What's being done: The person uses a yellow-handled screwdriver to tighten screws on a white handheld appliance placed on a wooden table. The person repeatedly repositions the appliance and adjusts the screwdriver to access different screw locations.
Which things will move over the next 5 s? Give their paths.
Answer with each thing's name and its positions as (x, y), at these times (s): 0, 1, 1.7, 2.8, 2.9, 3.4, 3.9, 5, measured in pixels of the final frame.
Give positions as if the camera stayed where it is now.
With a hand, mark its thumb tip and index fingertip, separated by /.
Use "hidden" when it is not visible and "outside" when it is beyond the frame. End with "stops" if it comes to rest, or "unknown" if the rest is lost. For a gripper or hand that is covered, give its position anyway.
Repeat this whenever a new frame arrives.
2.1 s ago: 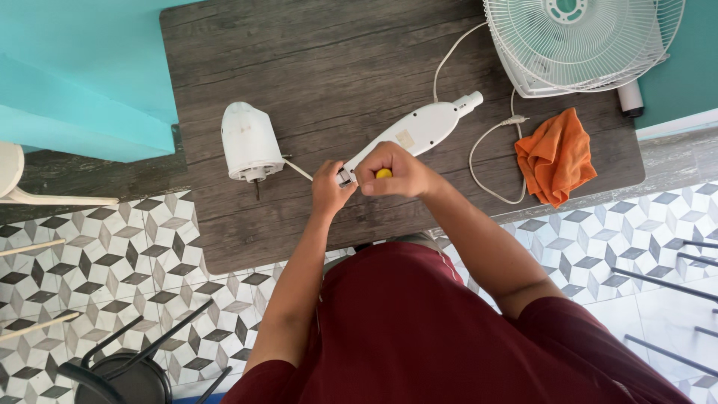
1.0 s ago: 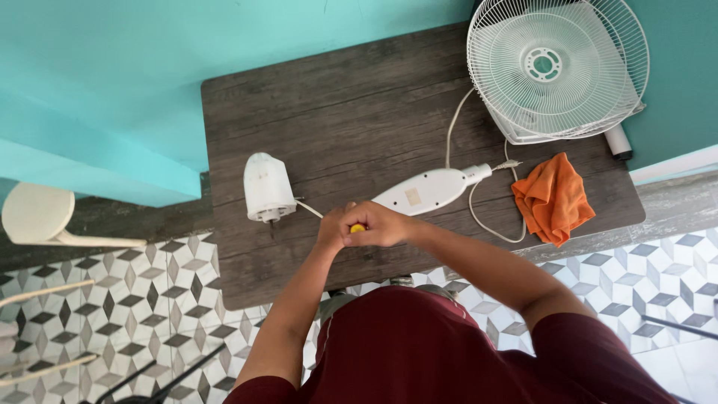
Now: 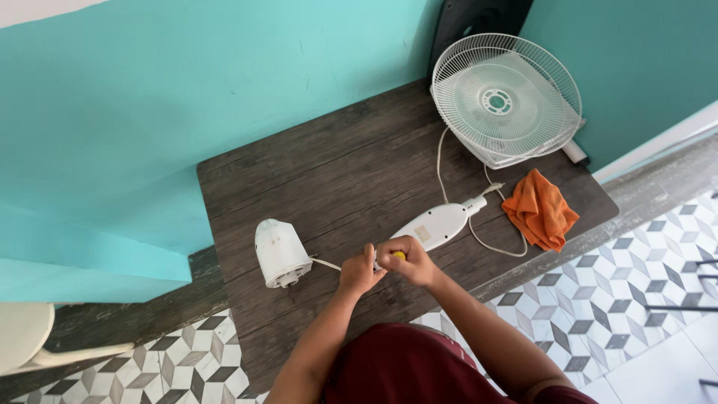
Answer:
white oblong fan control housing: (429, 230) (434, 235) (436, 234) (440, 239) (436, 236) (435, 233) (436, 236) (439, 241)
left hand: (385, 270)/(371, 251) (392, 270)/(383, 255) (393, 269)/(382, 258) (393, 271)/(383, 258) (393, 270)/(384, 263) (392, 269)/(382, 258) (388, 268)/(383, 257) (392, 274)/(386, 264)
right hand: (381, 259)/(388, 267) (388, 258)/(383, 260) (388, 255)/(386, 263) (385, 252)/(382, 251) (384, 253)/(378, 256) (386, 265)/(378, 248) (384, 270)/(377, 256) (382, 276)/(382, 258)

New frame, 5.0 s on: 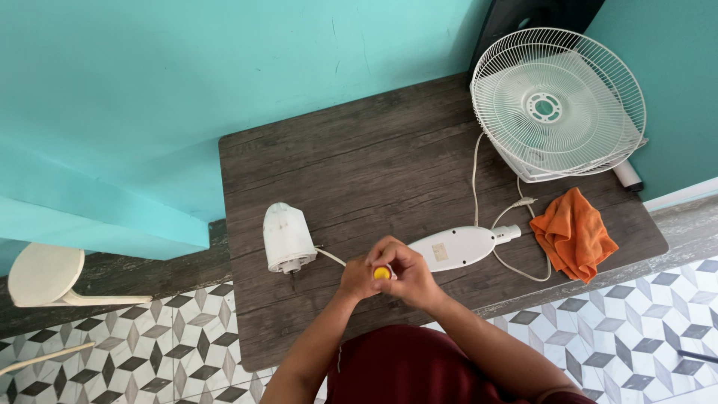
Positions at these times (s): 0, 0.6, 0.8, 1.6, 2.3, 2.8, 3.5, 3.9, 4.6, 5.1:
yellow-handled screwdriver: (381, 273) (383, 270) (385, 263) (392, 259) (383, 261) (381, 259) (380, 256) (381, 265) (384, 267) (389, 268)
right hand: (373, 282)/(377, 264) (374, 283)/(372, 263) (385, 271)/(373, 247) (379, 271)/(384, 251) (376, 271)/(376, 254) (372, 268)/(378, 248) (379, 265)/(370, 246) (374, 274)/(375, 259) (384, 265)/(369, 255) (392, 267)/(379, 260)

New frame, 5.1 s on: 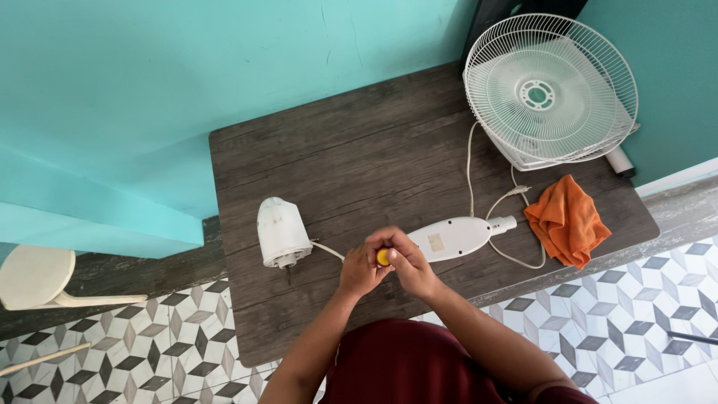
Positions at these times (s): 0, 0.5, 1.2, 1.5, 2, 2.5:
yellow-handled screwdriver: (384, 257) (381, 256) (375, 255) (373, 263) (372, 259) (386, 239)
right hand: (387, 256)/(373, 249) (379, 259)/(373, 246) (379, 255)/(363, 247) (373, 262)/(365, 257) (374, 255)/(357, 255) (390, 237)/(377, 231)

